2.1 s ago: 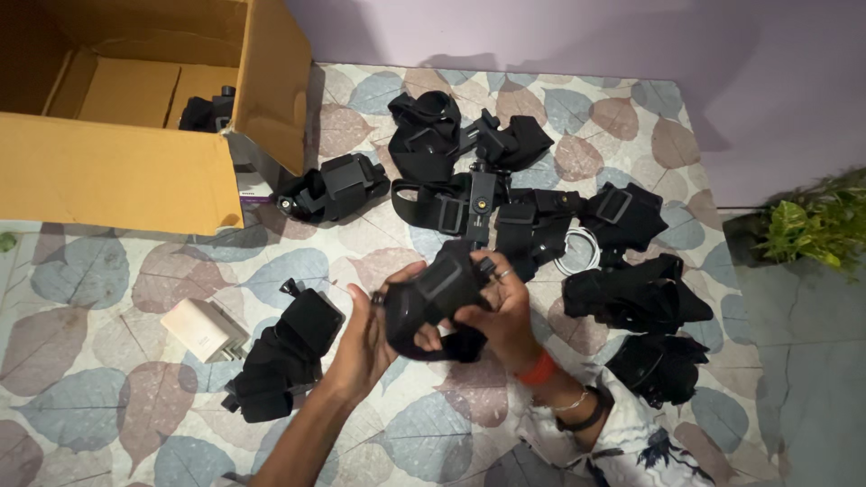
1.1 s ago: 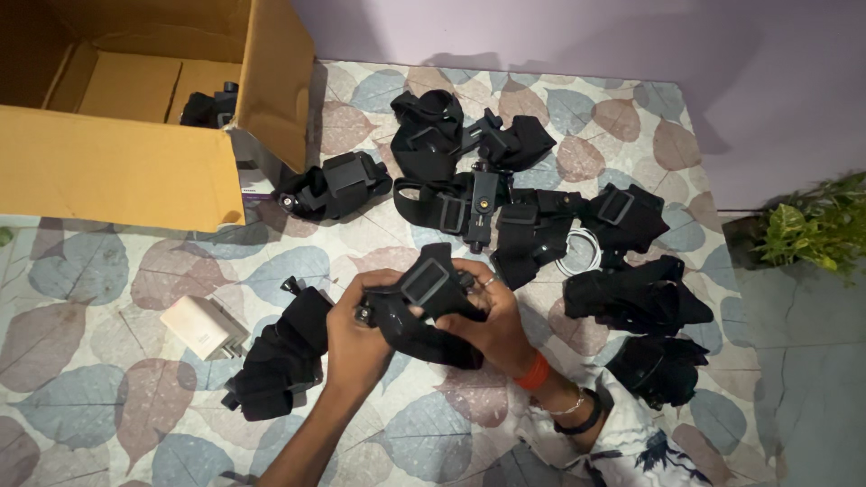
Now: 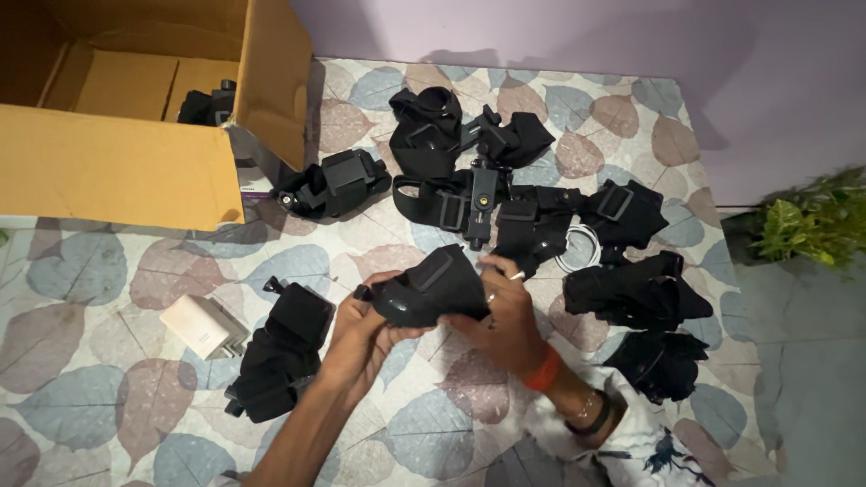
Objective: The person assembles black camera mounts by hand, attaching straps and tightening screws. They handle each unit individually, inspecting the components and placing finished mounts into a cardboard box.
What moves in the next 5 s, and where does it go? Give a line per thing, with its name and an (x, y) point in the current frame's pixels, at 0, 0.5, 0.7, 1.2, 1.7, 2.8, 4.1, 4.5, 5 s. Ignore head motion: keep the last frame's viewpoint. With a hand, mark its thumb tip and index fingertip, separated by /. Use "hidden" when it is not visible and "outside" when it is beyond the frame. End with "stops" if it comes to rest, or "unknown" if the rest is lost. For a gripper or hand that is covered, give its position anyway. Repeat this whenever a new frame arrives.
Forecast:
black head-strap camera mount: (428, 289) (440, 289) (442, 283) (442, 276) (438, 277) (443, 283) (442, 287) (451, 295) (437, 292)
left hand: (395, 299)/(403, 279) (397, 292)/(418, 273) (396, 291)/(404, 262) (407, 297)/(372, 256) (413, 300)/(391, 262) (435, 319)/(398, 272) (427, 314)/(412, 259) (412, 319)/(401, 252) (422, 310)/(389, 245)
right hand: (444, 317)/(456, 293) (446, 312)/(456, 291) (455, 300)/(457, 283) (453, 293)/(456, 287) (451, 295)/(455, 284) (456, 291)/(463, 277) (458, 325)/(460, 303) (474, 323)/(473, 286) (455, 329)/(458, 308)

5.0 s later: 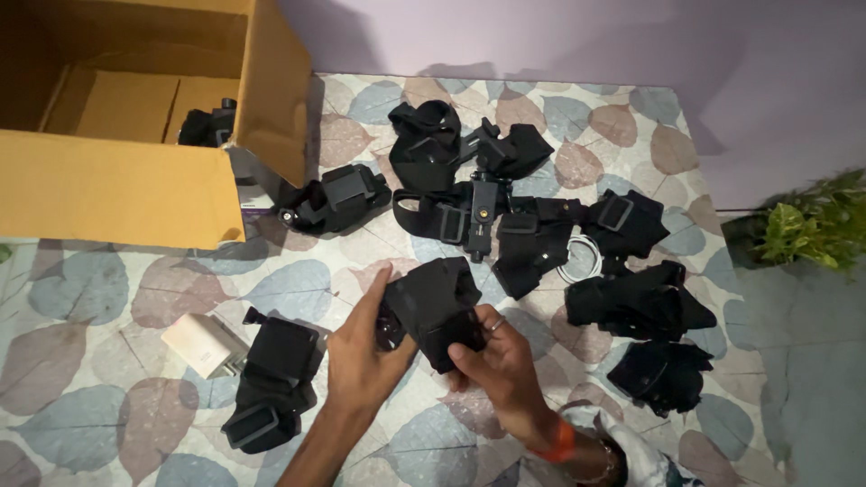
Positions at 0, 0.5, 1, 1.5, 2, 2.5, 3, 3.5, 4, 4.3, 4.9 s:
black head-strap camera mount: (433, 310) (438, 296) (442, 293) (444, 300) (432, 313) stops
left hand: (418, 328)/(384, 264) (422, 332)/(412, 284) (428, 333)/(415, 282) (426, 335)/(419, 288) (438, 339)/(419, 291) (429, 329)/(420, 291) (434, 335)/(418, 290) (434, 340)/(423, 292) (427, 337)/(423, 289) (431, 331)/(419, 287) (445, 365)/(417, 277)
right hand: (452, 347)/(455, 325) (450, 323)/(480, 269) (451, 317)/(487, 262) (450, 329)/(455, 272) (440, 340)/(447, 291) (441, 337)/(451, 291) (446, 338)/(451, 302) (439, 337)/(441, 291) (437, 333)/(441, 298) (437, 334)/(441, 283) (445, 315)/(444, 286)

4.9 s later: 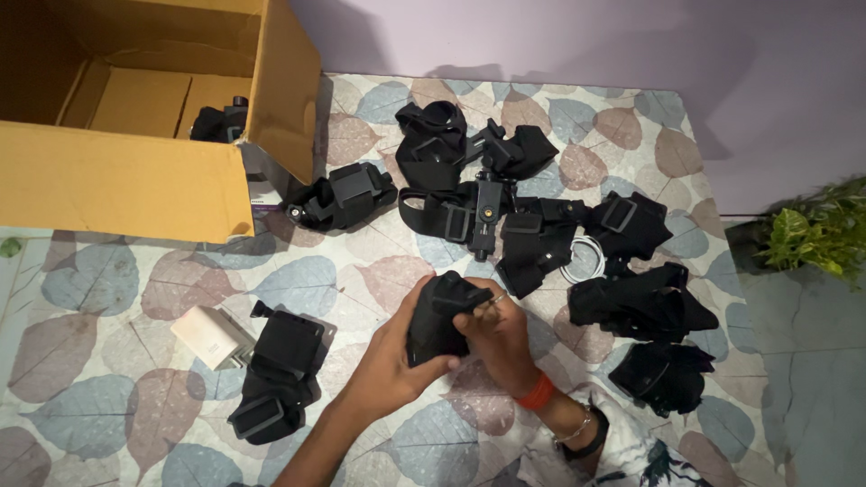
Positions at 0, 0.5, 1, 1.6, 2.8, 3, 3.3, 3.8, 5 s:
black head-strap camera mount: (445, 317) (440, 308) (426, 291) (269, 151) (220, 119) stops
black head-strap camera mount with phone clamp: (280, 373) (280, 373) (280, 373) (280, 373) (280, 373) (280, 373) (372, 340) (460, 328) (442, 332)
left hand: (455, 364)/(430, 276) (445, 336)/(423, 273) (421, 324)/(397, 259) (264, 240)/(190, 147) (260, 283)/(216, 232) (339, 354)/(314, 310) (397, 367)/(394, 322) (464, 350)/(455, 298) (422, 308)/(411, 305)
right hand: (456, 314)/(456, 286) (448, 323)/(465, 266) (439, 305)/(452, 245) (270, 159)/(288, 99) (275, 174)/(264, 131) (345, 260)/(332, 227) (414, 333)/(402, 299) (487, 330)/(477, 287) (444, 344)/(445, 283)

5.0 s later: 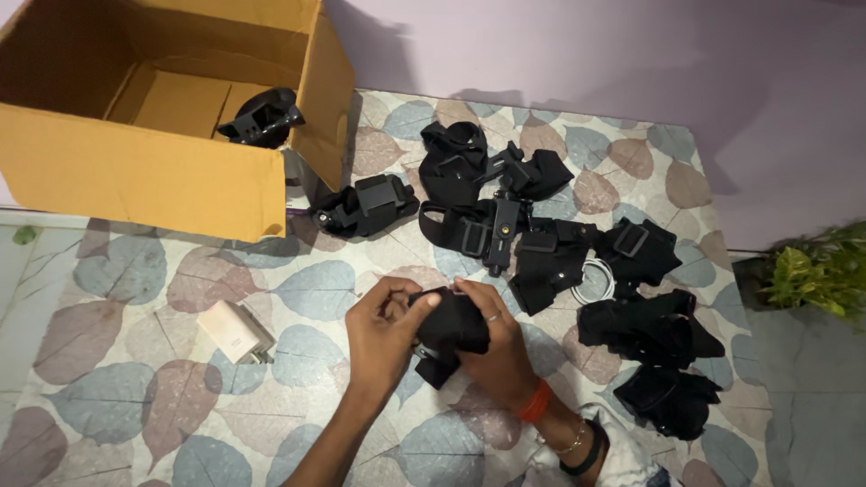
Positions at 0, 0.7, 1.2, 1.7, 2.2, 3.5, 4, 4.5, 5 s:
black head-strap camera mount with phone clamp: (448, 330) (478, 350) (457, 332) (462, 339) (460, 332) (442, 323) (454, 318) (443, 305) (444, 309)
left hand: (432, 301)/(421, 299) (470, 351)/(460, 279) (431, 296)/(441, 288) (446, 312)/(462, 293) (434, 302)/(446, 279) (402, 281)/(422, 266) (424, 312)/(451, 269) (425, 313)/(408, 247) (466, 334)/(450, 281)
right hand: (450, 337)/(456, 279) (497, 303)/(472, 308) (467, 315)/(475, 276) (476, 323)/(498, 284) (518, 368)/(491, 294) (474, 338)/(471, 296) (491, 299)/(489, 278) (487, 306)/(502, 261) (480, 306)/(485, 289)

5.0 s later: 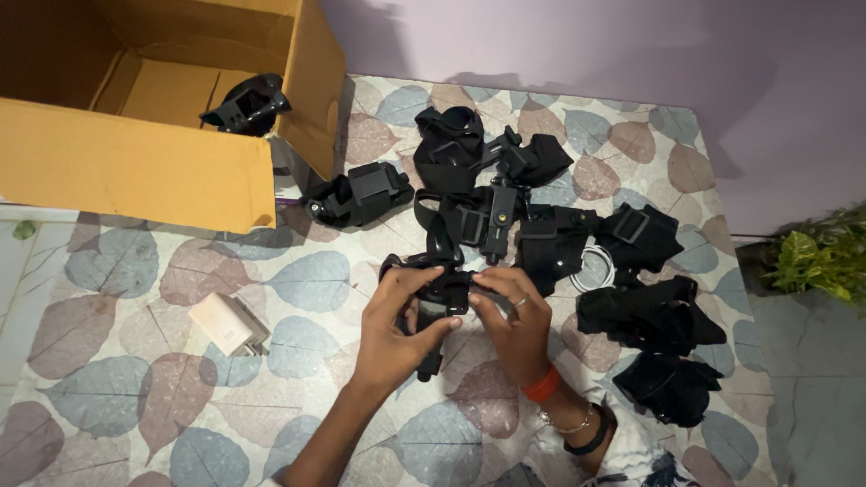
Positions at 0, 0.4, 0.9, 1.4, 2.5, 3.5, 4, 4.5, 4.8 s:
black head-strap camera mount with phone clamp: (436, 299) (441, 303) (442, 304) (440, 303) (439, 306) (447, 303) (449, 303) (410, 271) (416, 270)
left hand: (458, 324)/(441, 270) (461, 327)/(446, 275) (462, 330)/(450, 277) (454, 321)/(443, 274) (457, 325)/(444, 276) (458, 325)/(451, 278) (465, 342)/(446, 258) (412, 283)/(354, 235) (421, 289)/(368, 236)
right hand: (472, 295)/(477, 278) (485, 289)/(478, 286) (495, 279)/(490, 265) (485, 295)/(497, 269) (492, 283)/(499, 262) (489, 284)/(483, 274) (485, 288)/(482, 260) (448, 321)/(460, 305) (455, 313)/(463, 303)

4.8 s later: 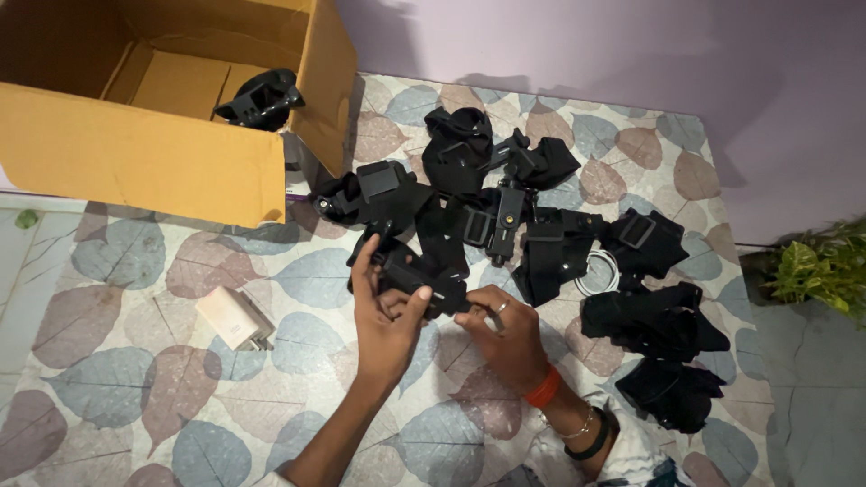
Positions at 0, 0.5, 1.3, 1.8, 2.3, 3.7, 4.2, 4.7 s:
black head-strap camera mount with phone clamp: (421, 272) (419, 272) (417, 275) (417, 275) (417, 276) (421, 280) (417, 279) (438, 304)
left hand: (426, 292)/(374, 237) (421, 284)/(377, 239) (425, 286)/(383, 241) (427, 288)/(387, 243) (427, 288)/(387, 243) (432, 291)/(394, 246) (427, 290)/(389, 246) (429, 318)/(431, 277)
right hand: (460, 316)/(468, 306) (458, 319)/(475, 290) (484, 296)/(483, 277) (478, 300)/(482, 281) (469, 317)/(488, 287) (478, 301)/(484, 289) (469, 314)/(484, 289) (459, 321)/(507, 254)

